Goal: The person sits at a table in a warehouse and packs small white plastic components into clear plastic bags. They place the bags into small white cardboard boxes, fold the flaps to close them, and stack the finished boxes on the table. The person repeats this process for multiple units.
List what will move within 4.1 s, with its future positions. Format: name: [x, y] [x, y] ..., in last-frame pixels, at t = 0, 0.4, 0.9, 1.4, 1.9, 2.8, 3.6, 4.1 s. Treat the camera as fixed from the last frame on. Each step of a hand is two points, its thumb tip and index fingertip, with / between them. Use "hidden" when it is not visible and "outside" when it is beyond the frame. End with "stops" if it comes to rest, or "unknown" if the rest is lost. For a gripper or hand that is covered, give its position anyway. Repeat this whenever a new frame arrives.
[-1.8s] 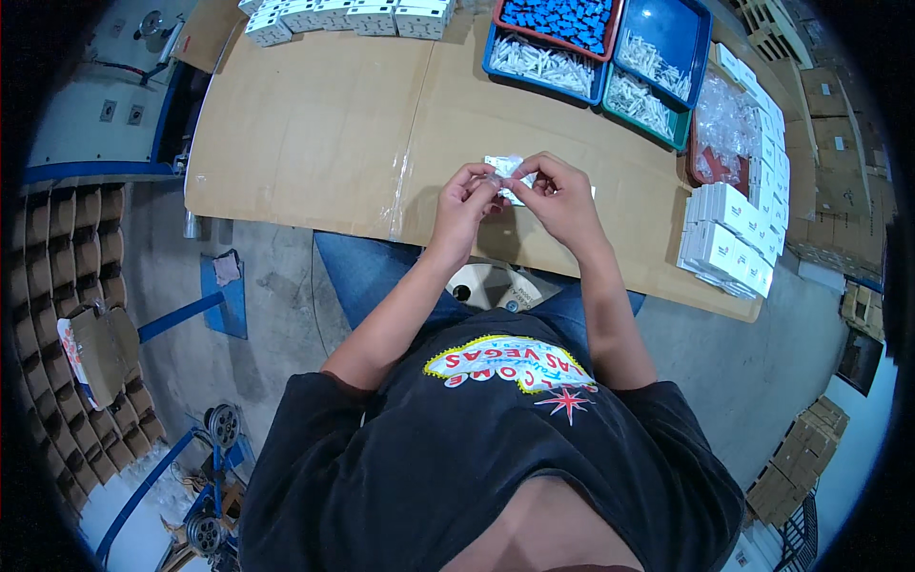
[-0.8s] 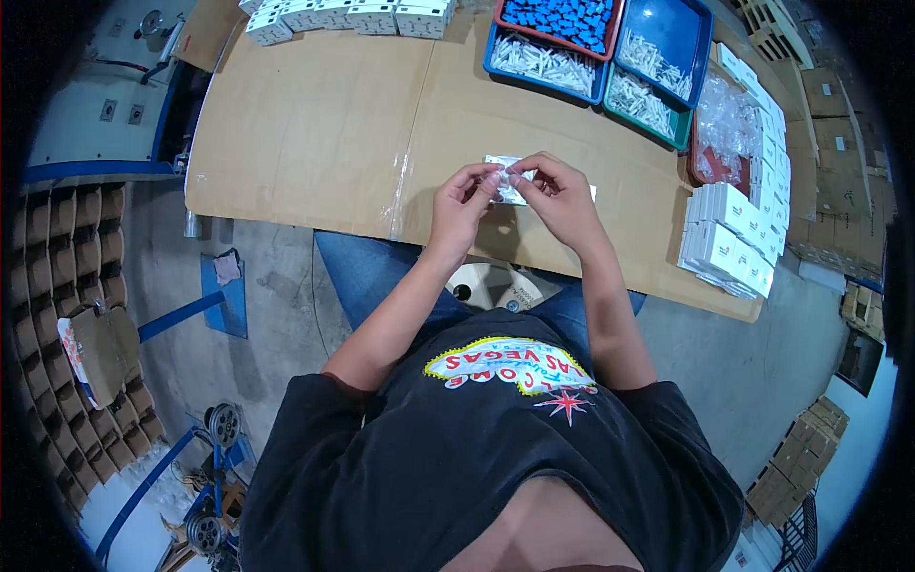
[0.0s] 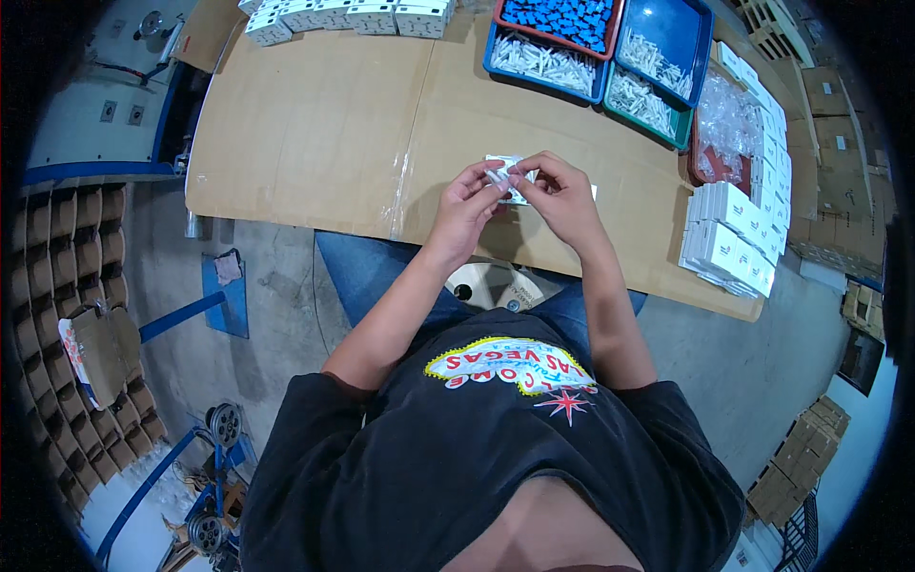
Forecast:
small clear plastic bag: [499, 180] [502, 180] [505, 182] [500, 182] [503, 179] [458, 186] stops
left hand: [499, 182]/[500, 164] [506, 185]/[503, 163] [513, 196]/[510, 168] [511, 189]/[508, 164] [514, 200]/[510, 159] [469, 185]/[466, 168] stops
right hand: [515, 180]/[514, 174] [516, 176]/[516, 174] [522, 172]/[521, 170] [518, 179]/[513, 178] [513, 179]/[505, 180] [540, 71]/[559, 57] [536, 57]/[565, 55] [523, 66]/[536, 53]

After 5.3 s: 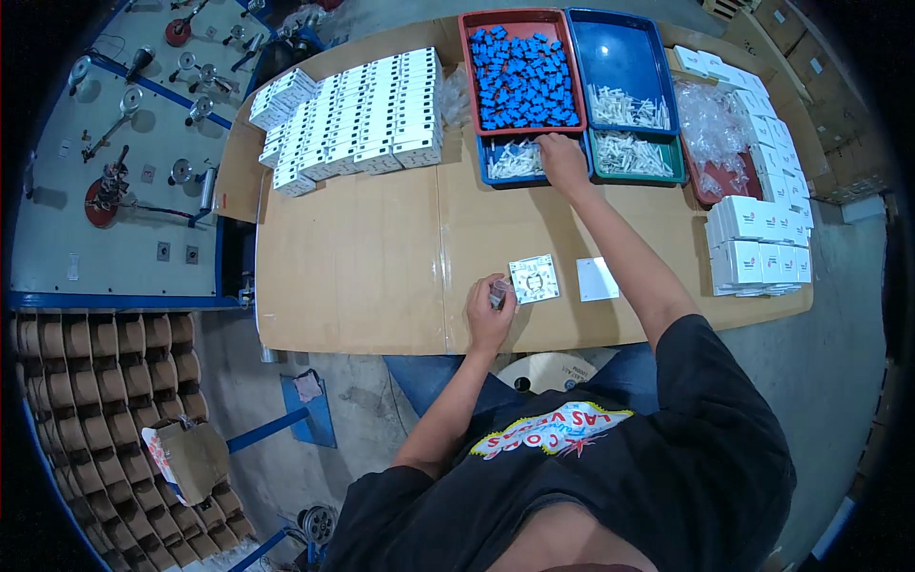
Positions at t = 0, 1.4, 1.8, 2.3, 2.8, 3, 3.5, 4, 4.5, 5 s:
small clear plastic bag: [497, 293] [502, 284] [503, 284] [503, 290] [524, 288] stops
small white plastic component: [543, 144] [513, 271] [513, 271] [511, 283] hidden hidden hidden hidden hidden hidden
right hand: [539, 151]/[537, 144] [520, 269]/[518, 263] [520, 273]/[518, 265] [516, 287]/[518, 281] [536, 285]/[532, 276] [537, 280]/[533, 268] [538, 274]/[535, 267] [533, 275]/[533, 268] [527, 279]/[526, 271] [530, 284]/[529, 276]

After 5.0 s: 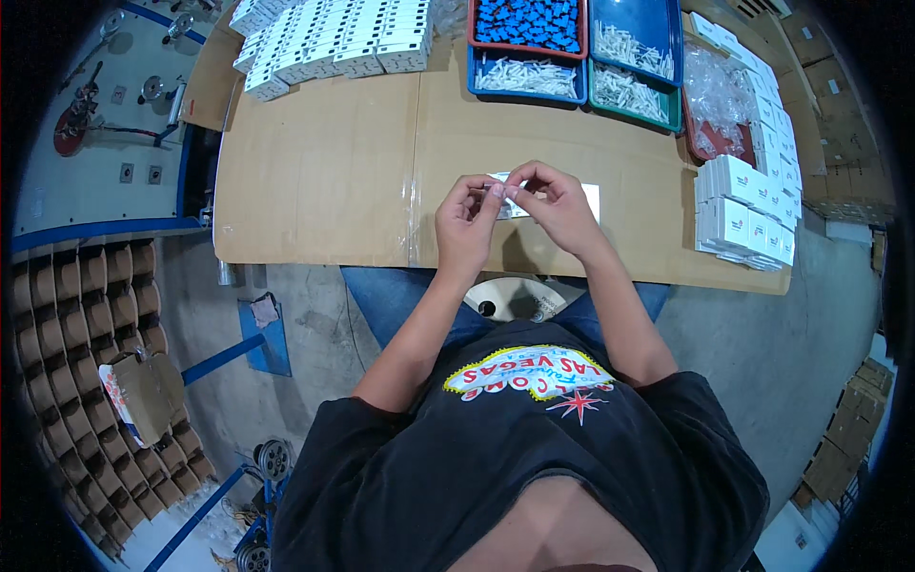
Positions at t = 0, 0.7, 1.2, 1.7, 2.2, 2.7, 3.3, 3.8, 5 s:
small clear plastic bag: [505, 196] [510, 220] [510, 198] [511, 203] [512, 204] [513, 206] stops
small blue plastic component: hidden hidden hidden hidden hidden hidden hidden outside [498, 187]
left hand: [499, 191]/[498, 185] [500, 217]/[502, 205] [503, 201]/[502, 192] [503, 207]/[500, 202] [513, 226]/[504, 204] [511, 229]/[496, 189] [518, 226]/[489, 182] stops
right hand: [510, 193]/[509, 186] [524, 223]/[522, 215] [524, 200]/[520, 193] [525, 210]/[523, 201] [527, 208]/[525, 201] [530, 211]/[526, 205] outside outside [505, 197]/[500, 183]

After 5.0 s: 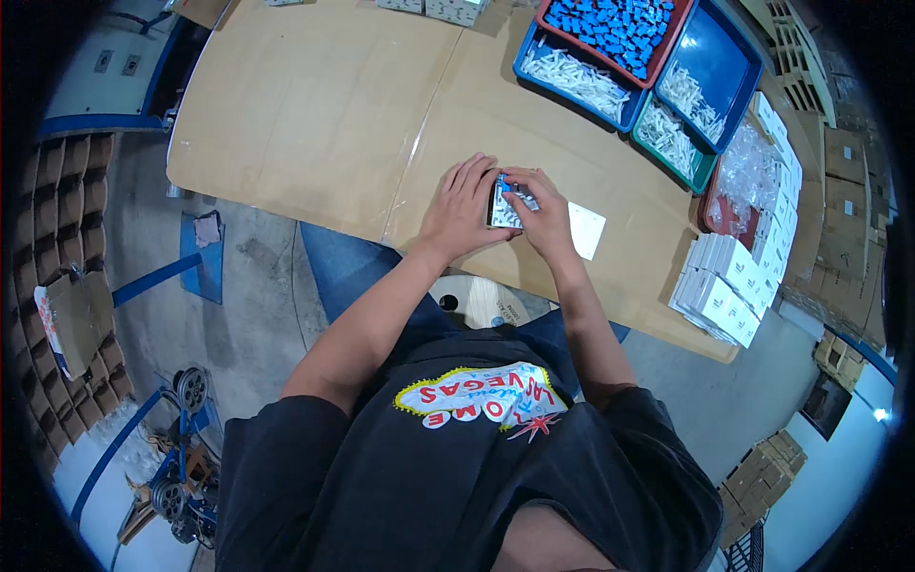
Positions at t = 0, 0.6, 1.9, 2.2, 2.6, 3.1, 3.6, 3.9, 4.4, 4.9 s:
small clear plastic bag: [506, 209] [506, 209] [506, 208] [502, 206] [498, 205] [506, 218] [514, 227] [509, 226] hidden hidden
white square box base: [512, 202] [515, 204] [518, 216] [512, 213] [510, 214] [517, 224] [523, 233] [519, 231] [525, 233] [529, 235]
white square box lid: [583, 230] [583, 230] [600, 230] [596, 231] [610, 231] [598, 227] [587, 222] [564, 234] [535, 234] [537, 237]
small blue plastic component: [505, 183] [502, 181] [540, 203] [538, 200] [536, 201] [538, 216] [543, 225] hidden hidden hidden
left hand: [512, 229]/[498, 169] [507, 228]/[498, 169] [487, 191]/[534, 182] [482, 185]/[534, 180] [480, 184]/[532, 184] [495, 187]/[536, 195] [504, 192]/[541, 206] [501, 190]/[539, 205] [508, 191]/[538, 206] [519, 221]/[535, 222]
right hand: [509, 196]/[509, 180] [507, 205]/[506, 180] [603, 230]/[604, 214] [628, 243]/[606, 205] [649, 244]/[614, 192] [623, 216]/[593, 200] [620, 208]/[576, 194] [546, 250]/[565, 206] [517, 265]/[533, 214] [516, 271]/[530, 218]

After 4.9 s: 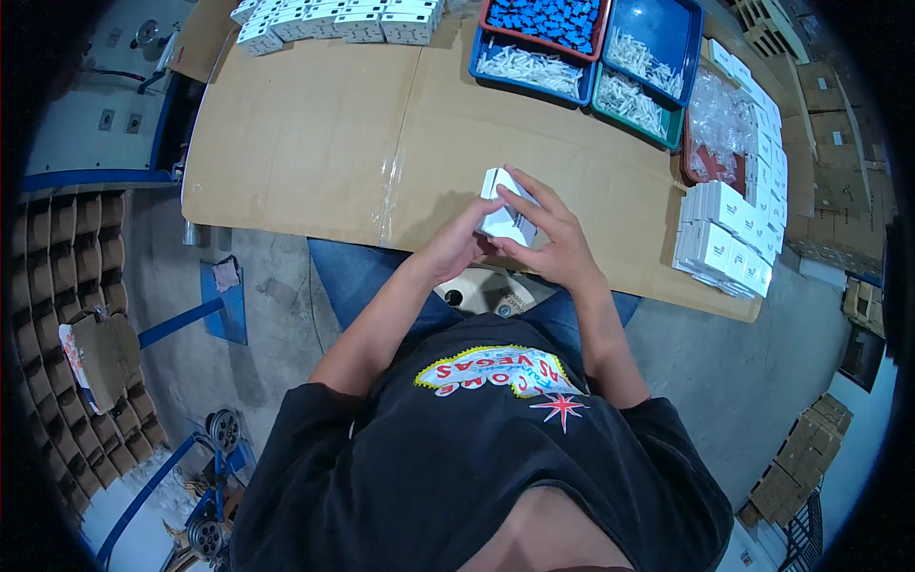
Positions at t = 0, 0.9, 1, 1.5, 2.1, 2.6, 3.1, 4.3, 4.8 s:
white square box base: [502, 206] [525, 230] [524, 223] [518, 168] [512, 187] [499, 186] [487, 140] outside outside
white square box lid: [512, 209] [529, 232] [528, 225] [510, 179] [509, 200] [502, 194] [492, 136] outside outside
left hand: [494, 199]/[514, 201] [527, 238]/[531, 227] [522, 223]/[527, 212] [502, 189]/[497, 166] [492, 186]/[494, 165] [494, 186]/[483, 171] [383, 145]/[370, 134] [359, 147]/[344, 138] [362, 148]/[346, 137]
right hand: [499, 244]/[498, 190] [527, 222]/[529, 201] [527, 211]/[532, 187] [547, 187]/[546, 169] [529, 198]/[534, 177] [505, 201]/[525, 170] [490, 145]/[491, 124] outside outside

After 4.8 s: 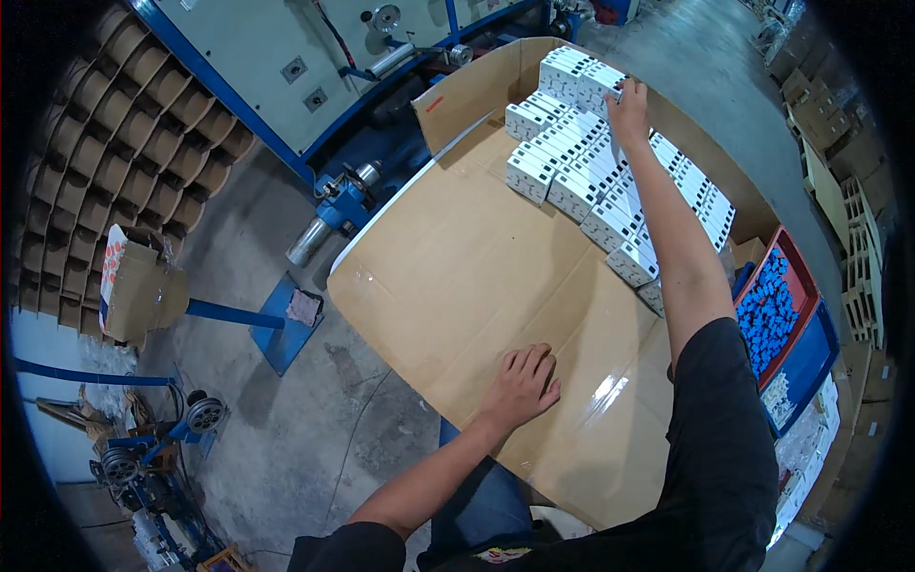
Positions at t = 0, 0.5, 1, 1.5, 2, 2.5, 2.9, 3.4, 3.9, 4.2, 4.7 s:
white square box with logo: hidden hidden [769, 537] [769, 537] [768, 527] [767, 543] outside [652, 556] [645, 566] [640, 560] [636, 552]
left hand: [558, 381]/[552, 360] [553, 380]/[547, 358] [540, 361]/[542, 342] [556, 414]/[556, 397] [563, 493]/[554, 491] [563, 494]/[556, 488] [581, 507]/[580, 501] [662, 548]/[664, 544] [657, 547]/[661, 535] [650, 539]/[655, 536] [641, 532]/[647, 527]
right hand: [607, 96]/[619, 85] [643, 235]/[652, 226] [629, 489]/[634, 483] [732, 545]/[739, 543] [761, 516]/[764, 522] [761, 553]/[768, 548] outside [661, 555]/[676, 539] outside/[664, 552] outside/[661, 541] outside/[655, 533]

